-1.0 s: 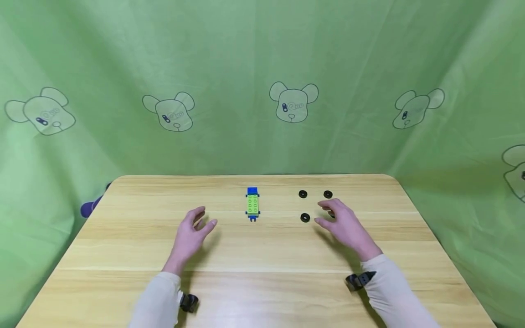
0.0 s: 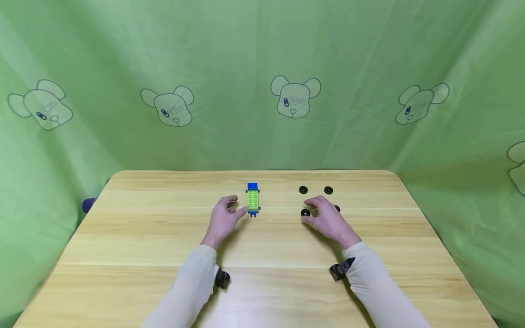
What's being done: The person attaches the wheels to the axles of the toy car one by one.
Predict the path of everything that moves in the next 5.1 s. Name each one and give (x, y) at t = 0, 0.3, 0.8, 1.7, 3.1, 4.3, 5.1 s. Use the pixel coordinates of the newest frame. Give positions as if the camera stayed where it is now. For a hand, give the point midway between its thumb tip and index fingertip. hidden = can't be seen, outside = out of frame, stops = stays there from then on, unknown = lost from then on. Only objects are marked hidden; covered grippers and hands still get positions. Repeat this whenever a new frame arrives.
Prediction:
black toy wheel: (305, 213) (305, 213) (306, 214) (306, 212) (308, 207) (291, 205) (280, 208)
left hand: (256, 201) (261, 198) (266, 197) (264, 197) (266, 193) (269, 200) (271, 201)
right hand: (316, 209) (315, 209) (314, 210) (316, 212) (319, 208) (302, 205) (291, 207)

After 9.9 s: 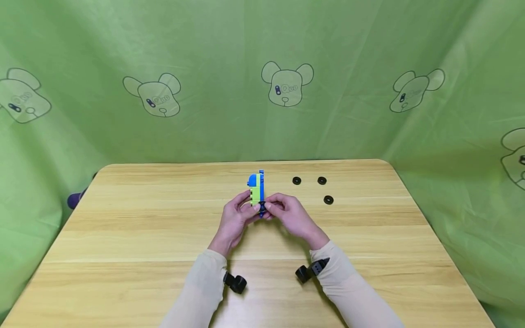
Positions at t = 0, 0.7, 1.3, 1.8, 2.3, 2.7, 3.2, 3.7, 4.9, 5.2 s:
green and blue toy car: (257, 193) (257, 194) (256, 195) (256, 197) (256, 202) (255, 203) (255, 204) stops
black toy wheel: (262, 209) (262, 210) (261, 210) (261, 212) (261, 216) (259, 217) (260, 219) stops
right hand: (276, 204) (277, 206) (276, 206) (276, 208) (278, 210) (301, 201) (324, 197) (341, 194) (340, 198) (340, 198)

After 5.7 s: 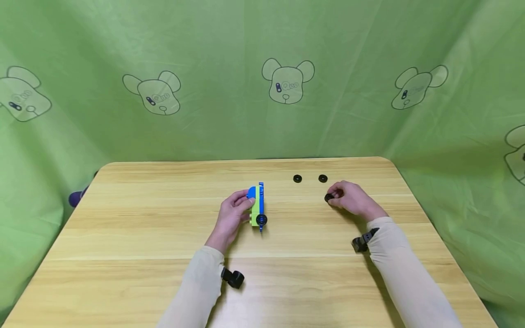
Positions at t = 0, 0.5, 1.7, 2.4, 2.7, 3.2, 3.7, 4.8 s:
black toy wheel: (329, 198) (332, 195) (322, 195) (309, 193) (305, 192) (298, 193) (290, 194) (271, 197)
right hand: (340, 197) (343, 195) (334, 195) (320, 193) (316, 193) (308, 193) (301, 194) (282, 197)

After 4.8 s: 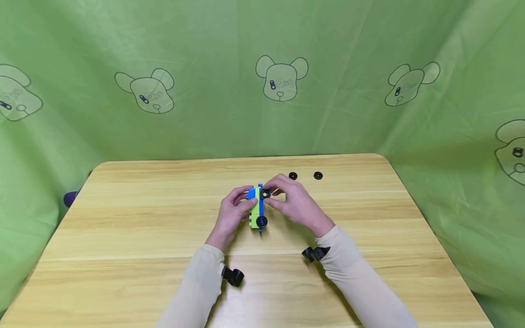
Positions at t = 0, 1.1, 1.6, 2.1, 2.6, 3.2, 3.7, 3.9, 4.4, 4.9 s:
black toy wheel: (265, 194) (261, 194) (260, 195) (260, 194) (259, 194) (258, 195) (259, 195) (259, 195) (258, 192) (255, 187)

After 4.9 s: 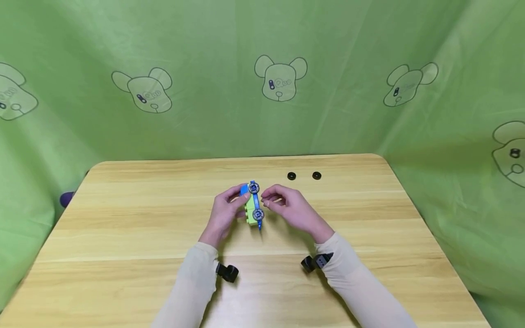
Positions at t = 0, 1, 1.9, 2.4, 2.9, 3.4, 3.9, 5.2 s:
black toy wheel: (258, 215) (258, 204) (262, 190) hidden hidden hidden (261, 186) (262, 188)
black toy wheel: (253, 188) (251, 185) (253, 187) hidden hidden hidden (257, 210) (260, 212)
right hand: (276, 200) (270, 209) (271, 197) (275, 190) (277, 184) (276, 183) (301, 167) (303, 175)

